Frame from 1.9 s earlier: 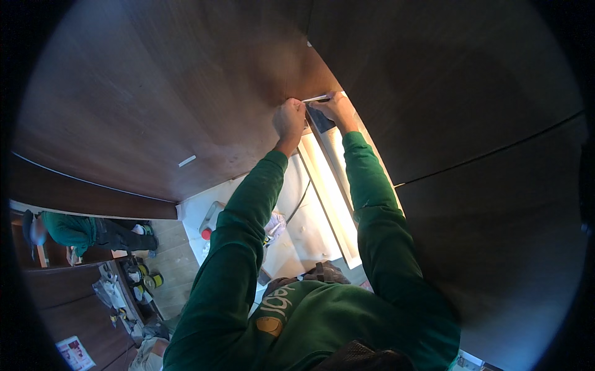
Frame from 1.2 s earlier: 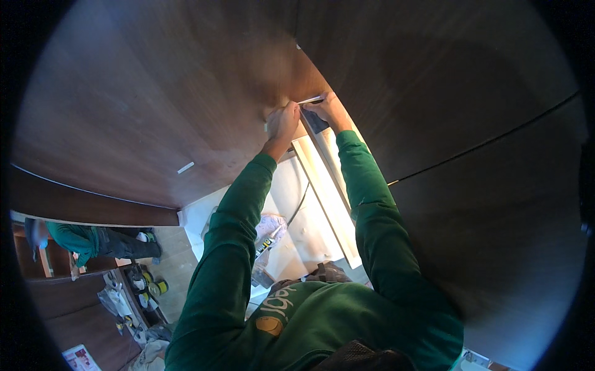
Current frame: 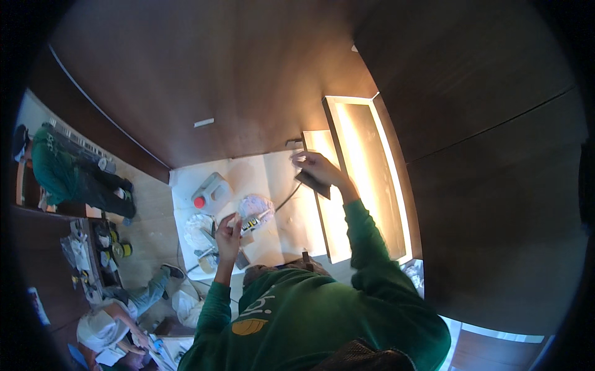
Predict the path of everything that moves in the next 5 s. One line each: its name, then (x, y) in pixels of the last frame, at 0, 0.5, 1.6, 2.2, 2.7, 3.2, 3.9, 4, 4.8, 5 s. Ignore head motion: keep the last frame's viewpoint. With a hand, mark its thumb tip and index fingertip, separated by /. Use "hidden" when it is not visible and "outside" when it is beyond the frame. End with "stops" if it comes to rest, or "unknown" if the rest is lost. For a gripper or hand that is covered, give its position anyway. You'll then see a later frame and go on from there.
flat metal scraper blade: (313, 184) (313, 275) (331, 292) (335, 304) (288, 296) (267, 307) (263, 297) (263, 295) (279, 245) (277, 242)
roll of masking tape: hidden hidden (270, 290) (242, 246) (204, 266) (207, 274) (190, 278) (187, 279) (222, 264) (237, 261)
left hand: (239, 221)/(234, 215) (263, 237)/(256, 226) (269, 278)/(261, 265) (233, 231)/(234, 219) (190, 251)/(190, 243) (196, 259)/(198, 250) (174, 265)/(174, 258) (172, 266)/(172, 259) (207, 252)/(204, 244) (222, 249)/(218, 241)
right hand: (295, 164)/(292, 161) (307, 255)/(305, 261) (328, 277)/(325, 279) (340, 284)/(338, 280) (290, 280)/(287, 276) (274, 290)/(270, 286) (264, 278)/(262, 276) (264, 276)/(262, 274) (280, 229)/(287, 229) (279, 228)/(286, 223)

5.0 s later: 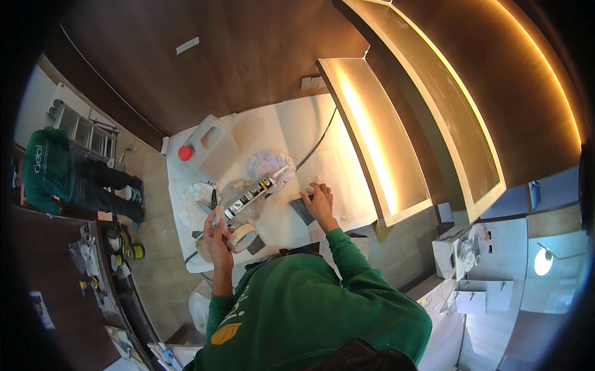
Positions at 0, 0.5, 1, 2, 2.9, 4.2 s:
roll of masking tape: (244, 237) (256, 229) (232, 238) (240, 217) (237, 243) (238, 256)
left hand: (221, 220)/(216, 210) (236, 216)/(228, 201) (222, 227)/(221, 201) (248, 224)/(216, 185) (240, 223)/(240, 227) (242, 234)/(246, 230)
right hand: (304, 193)/(312, 186) (276, 199)/(276, 193) (233, 200)/(230, 199) (238, 211)/(239, 205) (255, 183)/(258, 181) (245, 190)/(249, 187)

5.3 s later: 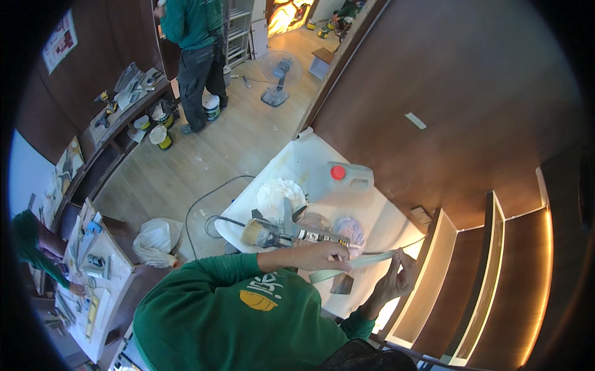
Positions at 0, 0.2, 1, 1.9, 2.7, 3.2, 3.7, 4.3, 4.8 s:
roll of masking tape: (323, 275) (322, 271) (358, 248) hidden hidden hidden hidden hidden hidden
left hand: (347, 270)/(343, 268) (346, 266)/(347, 263) (371, 243)/(371, 235) (409, 198)/(417, 193) (409, 193)/(415, 192) (413, 191)/(416, 190) (413, 190)/(416, 189) (417, 191)/(411, 189) (410, 191)/(413, 191)
right hand: (393, 254)/(399, 249) (392, 252)/(398, 248) (414, 240)/(418, 239) (452, 239)/(452, 242) (454, 232)/(454, 236) (454, 232)/(453, 236) (453, 232)/(453, 236) (452, 233)/(455, 236) (448, 236)/(450, 235)

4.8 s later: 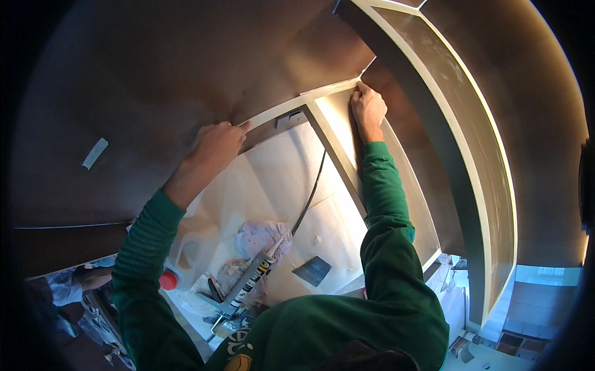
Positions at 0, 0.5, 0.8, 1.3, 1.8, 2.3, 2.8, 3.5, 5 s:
left hand: (242, 137)/(247, 125) (241, 135)/(244, 124) (241, 134)/(240, 127) (242, 134)/(248, 122) (241, 132)/(251, 114) (237, 131)/(241, 122) (237, 130)/(243, 116) (267, 100)/(279, 81) (216, 344)/(210, 330)
right hand: (358, 92)/(359, 85) (356, 90)/(356, 82) (357, 90)/(359, 80) (356, 92)/(358, 80) (355, 90)/(357, 81) (355, 89)/(357, 80) (354, 93)/(355, 82) (357, 93)/(357, 84) (311, 314)/(302, 306)

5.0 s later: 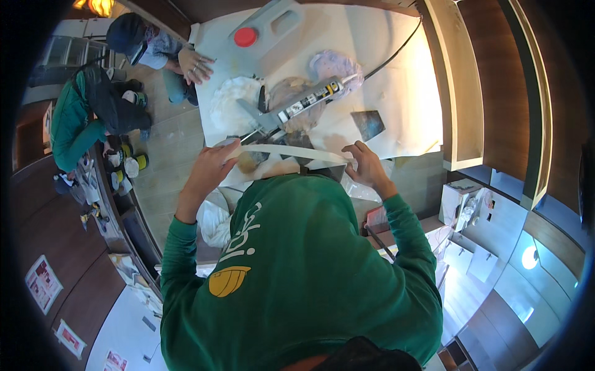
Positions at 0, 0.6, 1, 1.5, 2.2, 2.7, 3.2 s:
roll of masking tape: (229, 148) (237, 145) (240, 148) (257, 167) hidden hidden hidden
left hand: (233, 161)/(236, 139) (245, 155)/(241, 136) (246, 160)/(242, 139) (263, 170)/(265, 149) (354, 129)/(355, 123) (350, 132)/(347, 131) (345, 137)/(342, 135)
right hand: (351, 164)/(346, 150) (356, 151)/(358, 139) (370, 136)/(368, 131) (391, 113)/(389, 110) (401, 121)/(399, 114) (356, 140)/(353, 121) (353, 140)/(357, 138)

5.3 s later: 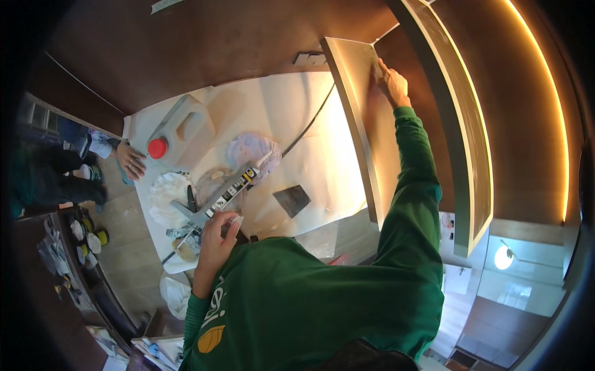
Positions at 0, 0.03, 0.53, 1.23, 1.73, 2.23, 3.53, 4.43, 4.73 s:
left hand: (236, 225)/(234, 215) (236, 224)/(233, 214) (236, 211)/(234, 203) (233, 210)/(231, 203) (235, 208)/(233, 203) (235, 209)/(233, 203) (239, 237)/(240, 226) (216, 255)/(215, 241) (212, 261)/(212, 248)
right hand: (383, 76)/(379, 58) (384, 74)/(379, 56) (378, 56)/(372, 43) (379, 56)/(376, 49) (378, 60)/(377, 48) (376, 55)/(374, 47) (307, 259)/(299, 256) (280, 212)/(281, 220) (264, 216)/(264, 218)

